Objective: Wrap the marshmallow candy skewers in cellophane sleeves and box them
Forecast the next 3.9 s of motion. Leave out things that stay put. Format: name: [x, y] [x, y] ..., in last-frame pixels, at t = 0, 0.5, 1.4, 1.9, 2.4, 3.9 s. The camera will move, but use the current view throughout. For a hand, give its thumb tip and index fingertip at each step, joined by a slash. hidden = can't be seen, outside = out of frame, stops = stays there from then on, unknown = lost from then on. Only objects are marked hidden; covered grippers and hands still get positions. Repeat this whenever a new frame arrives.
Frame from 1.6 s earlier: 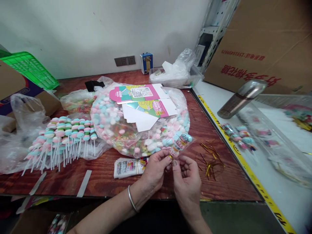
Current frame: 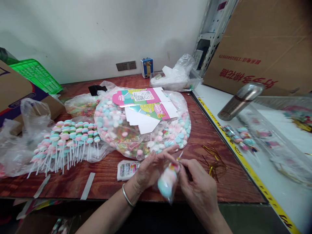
wrapped marshmallow skewer: [169, 179] [174, 217] hidden hidden hidden hidden
printed cellophane sleeve: hidden hidden [135, 169] [149, 168] [161, 167] [164, 162]
left hand: [159, 152]/[180, 165] [175, 220]/[181, 227] [127, 186]/[130, 176] [147, 178]/[148, 160] [147, 177]/[146, 159] [159, 151]/[158, 154]

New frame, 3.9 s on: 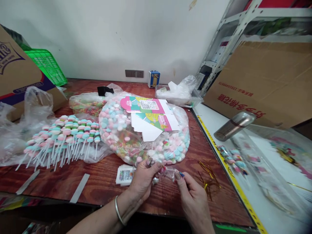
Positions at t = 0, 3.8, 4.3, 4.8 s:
printed cellophane sleeve: [166, 172] [158, 165] [157, 162] [155, 160]
left hand: [163, 161]/[160, 163] [162, 154]/[161, 156] [162, 151]/[160, 156] [159, 151]/[161, 155]

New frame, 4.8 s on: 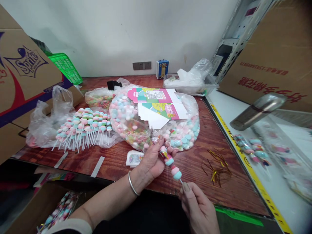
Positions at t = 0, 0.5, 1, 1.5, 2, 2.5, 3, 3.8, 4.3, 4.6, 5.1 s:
marshmallow candy skewer: [171, 164] [169, 165] [169, 164] [168, 160] [170, 158] [167, 157] [168, 157] [179, 149] [174, 149] [181, 157] [174, 150]
printed cellophane sleeve: [159, 144] [156, 144] [159, 148] [164, 151] [166, 151] [165, 152] [166, 154] [178, 146] [173, 147] [180, 155] [174, 149]
left hand: [163, 136]/[166, 140] [160, 134]/[161, 141] [160, 135]/[164, 144] [168, 142]/[172, 150] [169, 142]/[170, 148] [168, 142]/[171, 149] [173, 148]/[177, 154] [182, 159]/[186, 159] [182, 160]/[184, 161] [187, 173]/[191, 176] [171, 152]/[171, 156]
right hand: [183, 184]/[180, 196] [180, 185]/[178, 192] [181, 183]/[179, 195] [175, 178]/[174, 179] [177, 175]/[174, 174] [177, 170]/[173, 181] [176, 171]/[171, 172] [180, 165]/[176, 170] [179, 168]/[175, 170] [185, 173]/[178, 186] [207, 169]/[204, 170]

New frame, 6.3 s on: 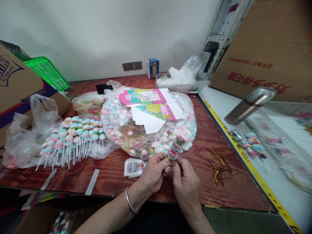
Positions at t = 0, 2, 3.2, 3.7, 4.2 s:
printed cellophane sleeve: hidden [140, 167] [177, 161] [165, 162] [152, 161]
right hand: [175, 162]/[173, 160] [154, 163]/[156, 167] [191, 164]/[189, 158] [172, 164]/[173, 160] [160, 166]/[162, 172]

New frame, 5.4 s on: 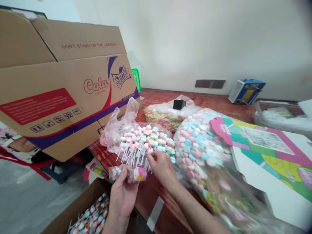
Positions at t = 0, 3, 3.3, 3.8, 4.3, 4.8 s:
printed cellophane sleeve: [128, 174] outside outside outside outside outside
left hand: [129, 167]/[126, 168] outside outside unknown

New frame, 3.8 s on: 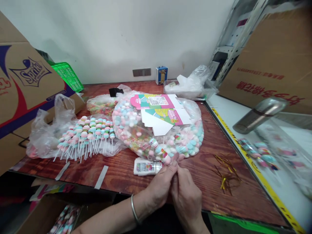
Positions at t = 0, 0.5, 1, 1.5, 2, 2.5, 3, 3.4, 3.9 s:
marshmallow candy skewer: [165, 156] [170, 169] [172, 160] [174, 160] [184, 156] [183, 152] [182, 149] [181, 144] [184, 166]
printed cellophane sleeve: [164, 155] [169, 168] [173, 159] [175, 159] [185, 156] [184, 152] [183, 149] [182, 144] [185, 166]
gold twist tie: hidden hidden hidden [228, 156] [196, 159] [172, 159] [173, 158] [171, 156] hidden
left hand: [176, 162]/[183, 157] [181, 184]/[184, 185] [170, 165]/[171, 168] [168, 163]/[169, 164] [167, 157]/[173, 158] [170, 157]/[173, 157] [172, 158]/[175, 158] [170, 157]/[176, 160] [175, 162]/[181, 161]
right hand: [174, 173]/[172, 164] [179, 180]/[178, 198] [233, 171]/[228, 170] [234, 155]/[230, 158] [200, 164]/[197, 167] [175, 162]/[173, 164] [177, 160]/[174, 161] [174, 162]/[170, 157] [176, 163]/[175, 166]

